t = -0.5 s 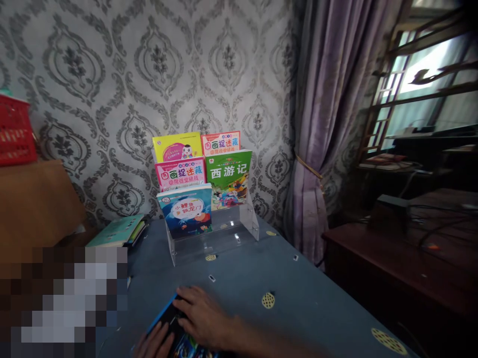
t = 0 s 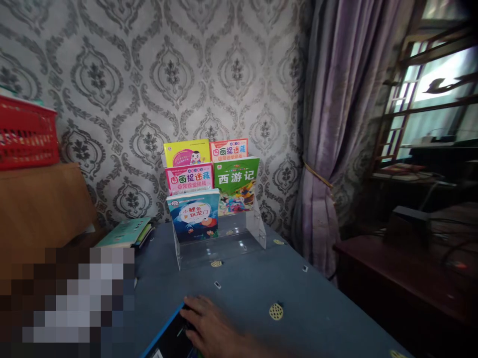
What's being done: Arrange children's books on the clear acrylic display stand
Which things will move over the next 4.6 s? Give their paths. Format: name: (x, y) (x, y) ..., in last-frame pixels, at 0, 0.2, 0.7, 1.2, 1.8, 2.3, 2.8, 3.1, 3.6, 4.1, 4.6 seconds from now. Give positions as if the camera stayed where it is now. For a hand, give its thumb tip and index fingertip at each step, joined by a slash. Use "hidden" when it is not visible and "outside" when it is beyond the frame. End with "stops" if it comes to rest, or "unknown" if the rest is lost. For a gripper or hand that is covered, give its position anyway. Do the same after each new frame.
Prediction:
blue book with Earth cover: (176, 345) (178, 351) (172, 287) (178, 297) (194, 266) (195, 237) (195, 227) (195, 226) (194, 231) (174, 281) (162, 321)
right hand: (183, 337)/(176, 314) (189, 354)/(181, 326) (190, 322)/(200, 333) (197, 306)/(202, 333) (206, 271)/(203, 269) (205, 241)/(204, 241) (206, 230)/(202, 226) (207, 228)/(204, 227) (205, 233)/(202, 232) (206, 222)/(203, 220) (211, 225)/(207, 224)

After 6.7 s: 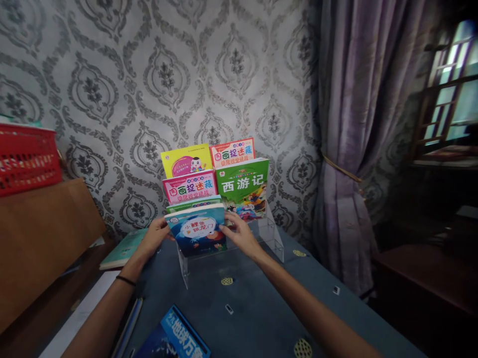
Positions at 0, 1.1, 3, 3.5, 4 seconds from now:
green hidden-picture puzzle book: (193, 205) (178, 183) (103, 183) (102, 173) (149, 155)
pink hidden-picture puzzle book: (190, 189) (190, 189) (188, 194) (187, 194) (183, 198)
left hand: (181, 225)/(180, 225) (167, 180)/(153, 182) (70, 178)/(71, 181) (69, 170)/(73, 175) (121, 156)/(126, 159)
right hand: (219, 225)/(217, 221) (214, 238)/(205, 232) (190, 182)/(188, 179) (190, 184)/(185, 179) (187, 186)/(183, 182)

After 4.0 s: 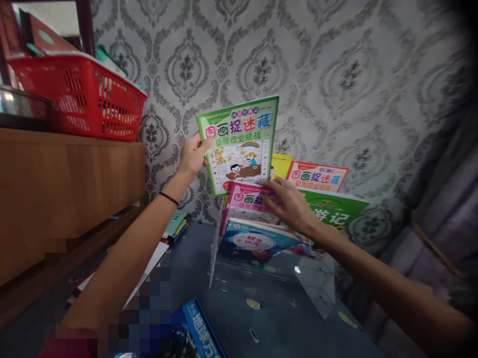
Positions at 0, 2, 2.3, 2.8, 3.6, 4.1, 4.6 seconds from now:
green hidden-picture puzzle book: (239, 147) (252, 179) (252, 180) (251, 181) hidden hidden hidden
pink hidden-picture puzzle book: (252, 203) (256, 205) (255, 202) (256, 202) (253, 202) (248, 234) (248, 234)
left hand: (212, 138)/(215, 142) (248, 187)/(246, 189) unknown
right hand: (262, 193)/(255, 186) (258, 196)/(261, 188) (258, 194)/(260, 177) (258, 193)/(259, 184) (264, 195)/(262, 184) (287, 197)/(282, 181) (278, 268)/(275, 249)

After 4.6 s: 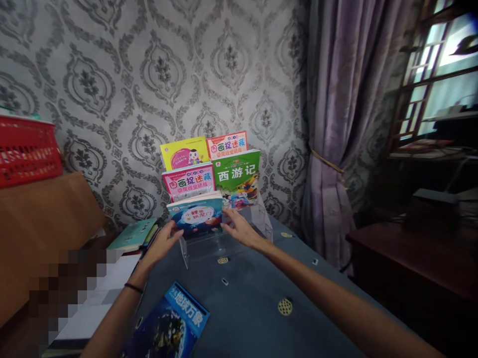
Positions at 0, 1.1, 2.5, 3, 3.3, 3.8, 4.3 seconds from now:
teal carp storybook: (197, 216) (198, 216) (190, 186) (189, 182) (192, 179) (185, 179) (187, 179)
left hand: (182, 231)/(181, 229) (184, 215)/(180, 223) (176, 185)/(176, 184) (172, 179)/(172, 178) (176, 178)/(175, 178) (171, 176)/(171, 180) (173, 173)/(172, 179)
right hand: (223, 224)/(219, 212) (213, 211)/(217, 212) (214, 201)/(211, 199) (212, 200)/(213, 205) stops

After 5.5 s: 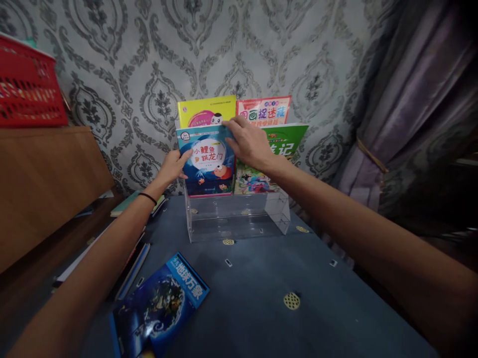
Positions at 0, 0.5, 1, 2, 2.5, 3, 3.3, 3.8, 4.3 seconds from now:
left hand: (194, 149)/(193, 160) (191, 158)/(183, 167) (191, 149)/(185, 148) (189, 139)/(189, 147) (182, 127)/(180, 135) (192, 140)/(192, 141) (192, 142)/(191, 143) (192, 142)/(192, 143) (191, 146)/(192, 145)
right hand: (226, 138)/(221, 124) (232, 141)/(223, 132) (229, 137)/(224, 127) (229, 136)/(223, 128) (236, 138)/(233, 130) stops

